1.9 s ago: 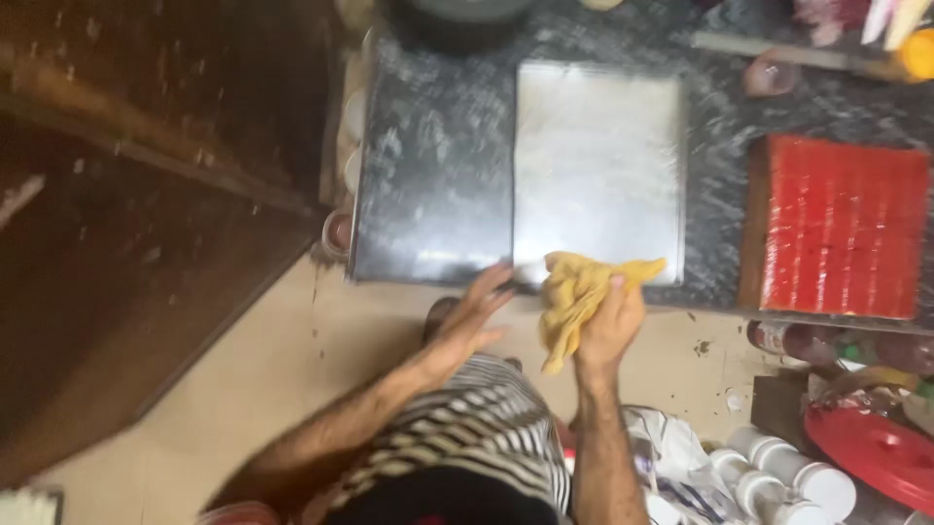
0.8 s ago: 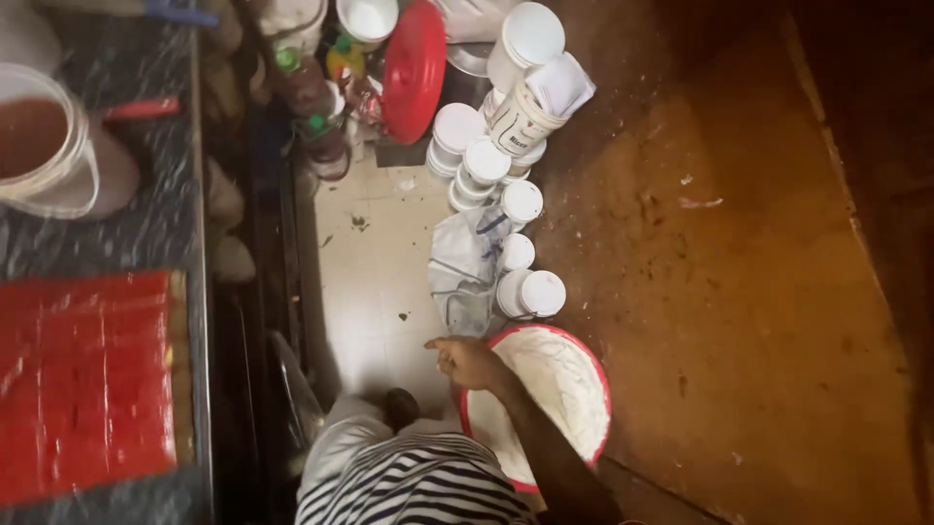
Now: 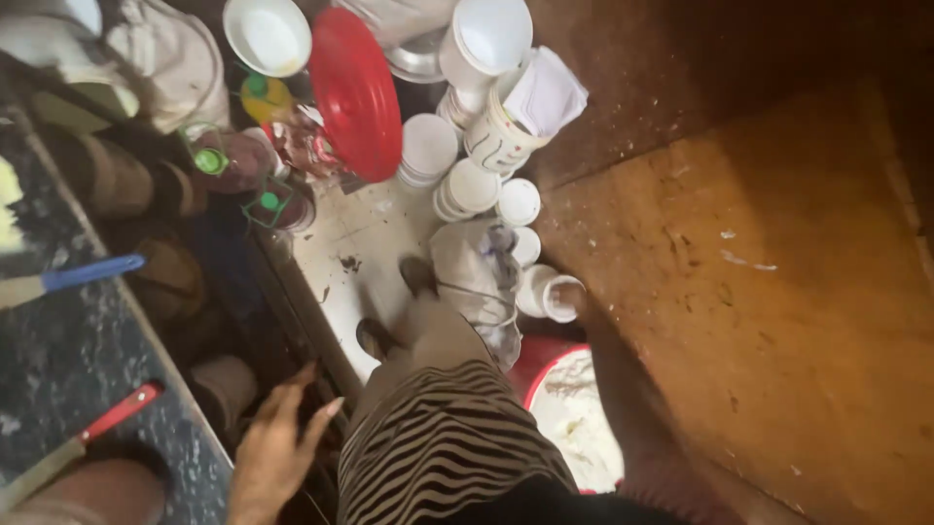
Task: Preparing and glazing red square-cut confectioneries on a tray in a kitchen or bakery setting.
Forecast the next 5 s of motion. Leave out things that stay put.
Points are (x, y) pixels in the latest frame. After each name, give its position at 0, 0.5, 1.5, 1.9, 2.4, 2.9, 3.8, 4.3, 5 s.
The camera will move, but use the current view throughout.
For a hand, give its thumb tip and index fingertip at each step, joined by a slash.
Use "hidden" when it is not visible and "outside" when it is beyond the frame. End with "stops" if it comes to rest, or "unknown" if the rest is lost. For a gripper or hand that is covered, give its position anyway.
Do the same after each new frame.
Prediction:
white parchment paper sheet: (544, 93) (536, 98) (355, 4) (241, 255) (303, 345) (328, 360) (426, 464) (399, 485) (419, 487)
left hand: (331, 407)/(305, 371) (323, 348)/(284, 335) (386, 188)/(299, 115) (250, 300)/(194, 282) (276, 445)/(273, 430) (327, 457)/(321, 451) outside (391, 510)/(388, 506) (388, 505)/(386, 493)
right hand: (579, 260)/(581, 257) (553, 93)/(563, 92) (342, 117)/(341, 110) (279, 157)/(263, 127) (330, 248)/(321, 238) (335, 248)/(330, 248) (391, 475)/(389, 467) (388, 518)/(383, 511) (396, 503)/(388, 504)

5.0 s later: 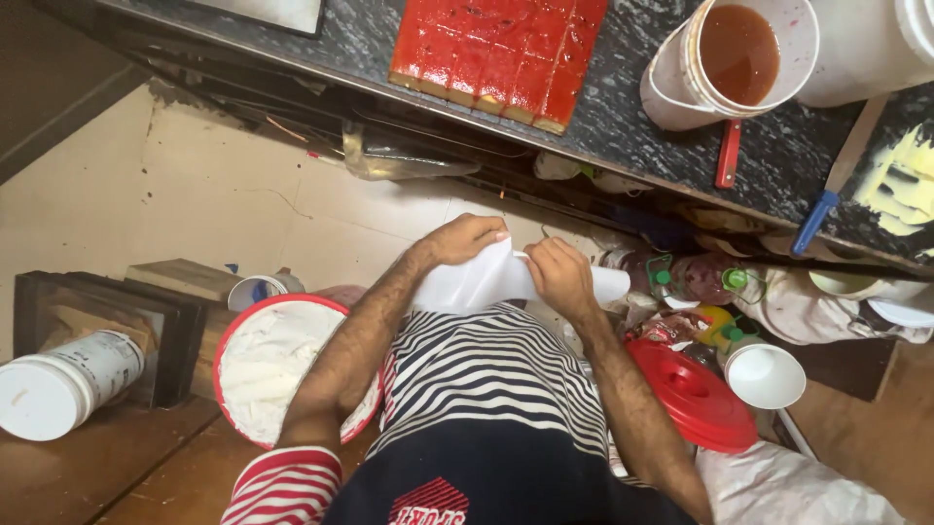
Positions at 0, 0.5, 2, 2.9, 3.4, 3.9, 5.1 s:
white parchment paper sheet: (504, 277) (506, 256) (444, 137) outside outside outside outside
left hand: (504, 237)/(505, 237) (440, 225)/(444, 213) (414, 158)/(404, 138) outside outside outside outside
right hand: (522, 260)/(528, 253) (568, 277)/(569, 265) (497, 152)/(538, 60) outside outside outside outside

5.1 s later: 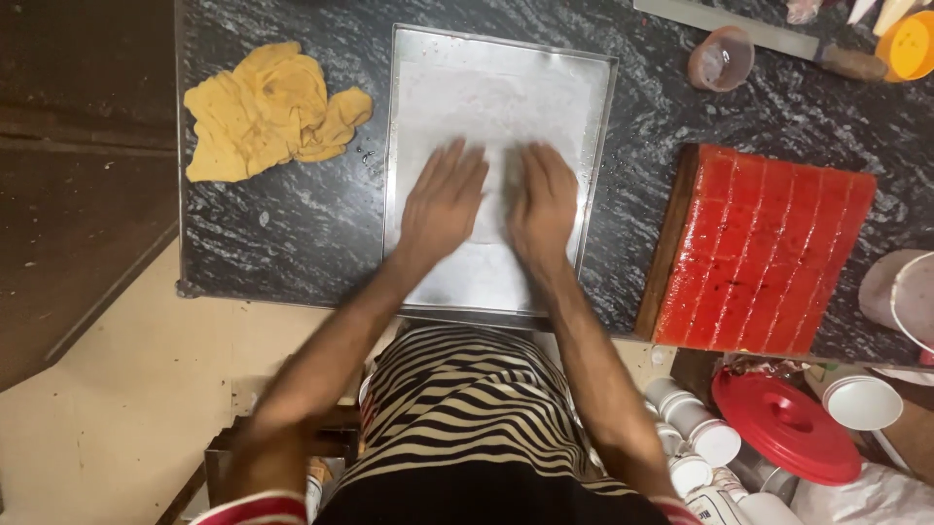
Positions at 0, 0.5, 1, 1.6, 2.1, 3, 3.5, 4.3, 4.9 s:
white parchment paper sheet: (496, 153) (484, 155) (520, 164) (525, 212) stops
small white bucket of red glaze: (902, 296) (902, 296) (902, 296) outside outside outside stops
green and white coconut powder bag: hidden hidden hidden hidden hidden hidden hidden (858, 518) outside
left hand: (484, 193)/(483, 164) (491, 138)/(483, 85) (552, 223)/(546, 185) (661, 364)/(653, 351) (625, 393)/(614, 376) (591, 382)/(586, 363) (548, 372)/(526, 358) (741, 441)/(733, 423) (846, 463)/(846, 472)
right hand: (516, 171)/(521, 148) (491, 141)/(535, 96) (712, 324)/(742, 293) outside outside (839, 422)/(838, 420) (708, 346)/(732, 328) outside outside

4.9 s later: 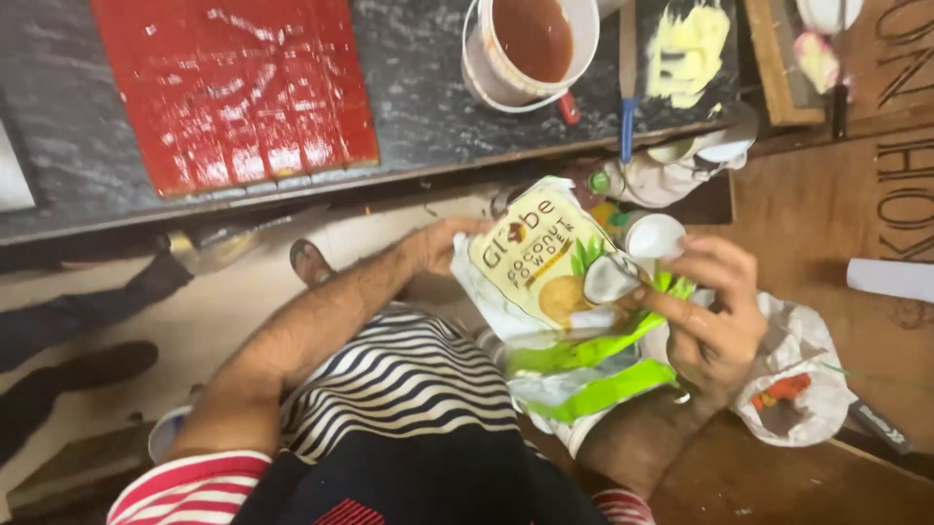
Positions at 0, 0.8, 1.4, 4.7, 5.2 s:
green and white coconut powder bag: (562, 299) (549, 260) (545, 291) (318, 347) (336, 286)
left hand: (492, 218)/(524, 238) (433, 240)/(466, 210) (514, 309)/(499, 258) (327, 337)/(336, 307) (311, 332)/(307, 313)
right hand: (647, 295)/(644, 289) (622, 335)/(628, 329) (586, 305)/(592, 294) unknown

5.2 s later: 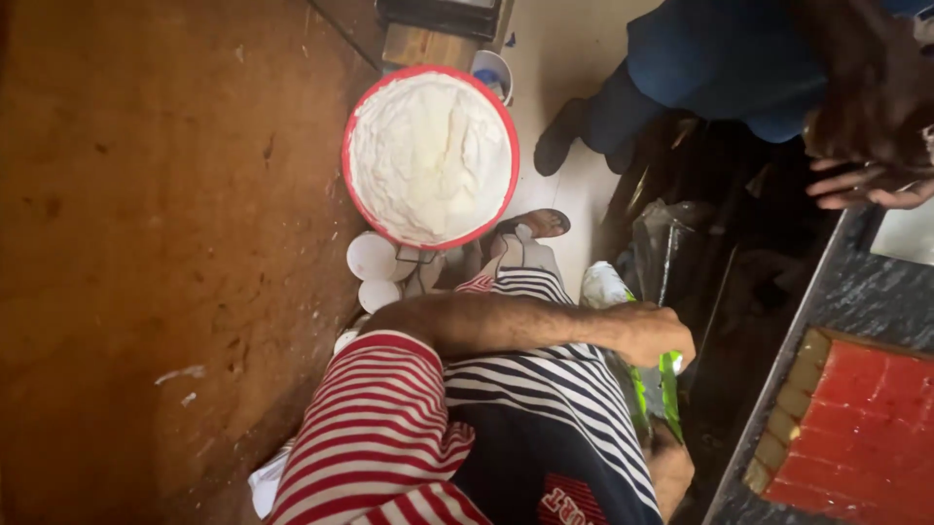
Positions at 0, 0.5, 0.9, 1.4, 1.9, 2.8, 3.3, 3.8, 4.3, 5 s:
green and white coconut powder bag: (635, 350) (639, 352) (635, 356) (643, 361) (657, 353) (664, 394) (674, 409) (699, 437) (737, 501) outside
left hand: (658, 362)/(678, 370) (657, 368)/(683, 388) (661, 377)/(682, 400) (661, 375)/(680, 399) (654, 373)/(678, 391) (681, 368)/(686, 401) (688, 374)/(701, 402) (735, 406)/(752, 440) (755, 498)/outside outside
right hand: (612, 515)/(616, 492) (623, 432)/(628, 418) (604, 425)/(615, 420) (607, 433)/(614, 422) unknown

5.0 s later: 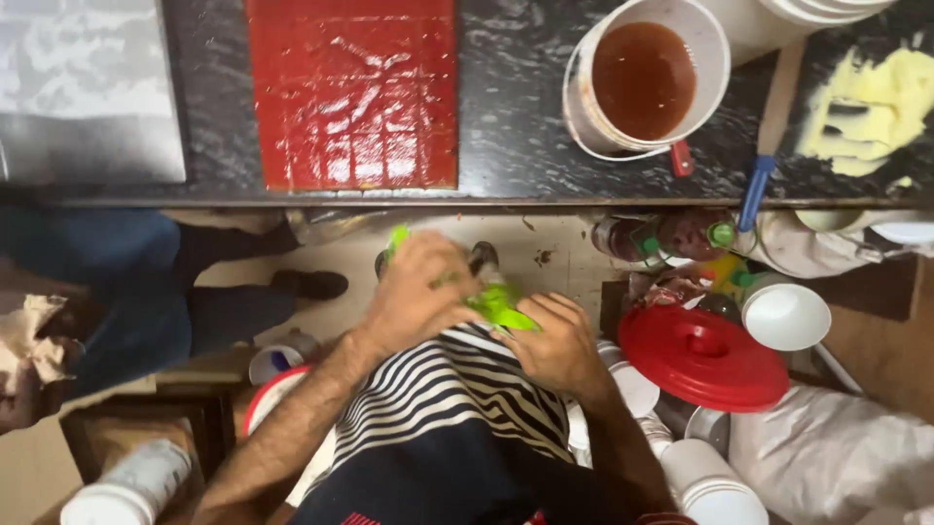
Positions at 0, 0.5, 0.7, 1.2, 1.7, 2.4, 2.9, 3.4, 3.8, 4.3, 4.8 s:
green and white coconut powder bag: (489, 303) (605, 265) (577, 258) (593, 189) (572, 209) (585, 207) (589, 191) (610, 226) (646, 276) (594, 339) (582, 356)
left hand: (474, 321)/(468, 286) (568, 305)/(577, 237) (557, 308)/(575, 273) (573, 250)/(601, 260) (570, 249)/(601, 242) (580, 245)/(601, 256) (576, 233)/(598, 234) (582, 271)/(594, 232) (573, 280)/(593, 209) (567, 340)/(621, 277) (589, 386)/(598, 382)
right hand: (499, 337)/(505, 325) (623, 304)/(632, 297) (590, 217)/(589, 208) (575, 112)/(572, 85) (578, 110)/(594, 64) (593, 112)/(592, 95) (599, 97)/(596, 84) (661, 219)/(660, 203) (656, 338)/(690, 333) (602, 393)/(599, 388) (567, 387)/(623, 371)

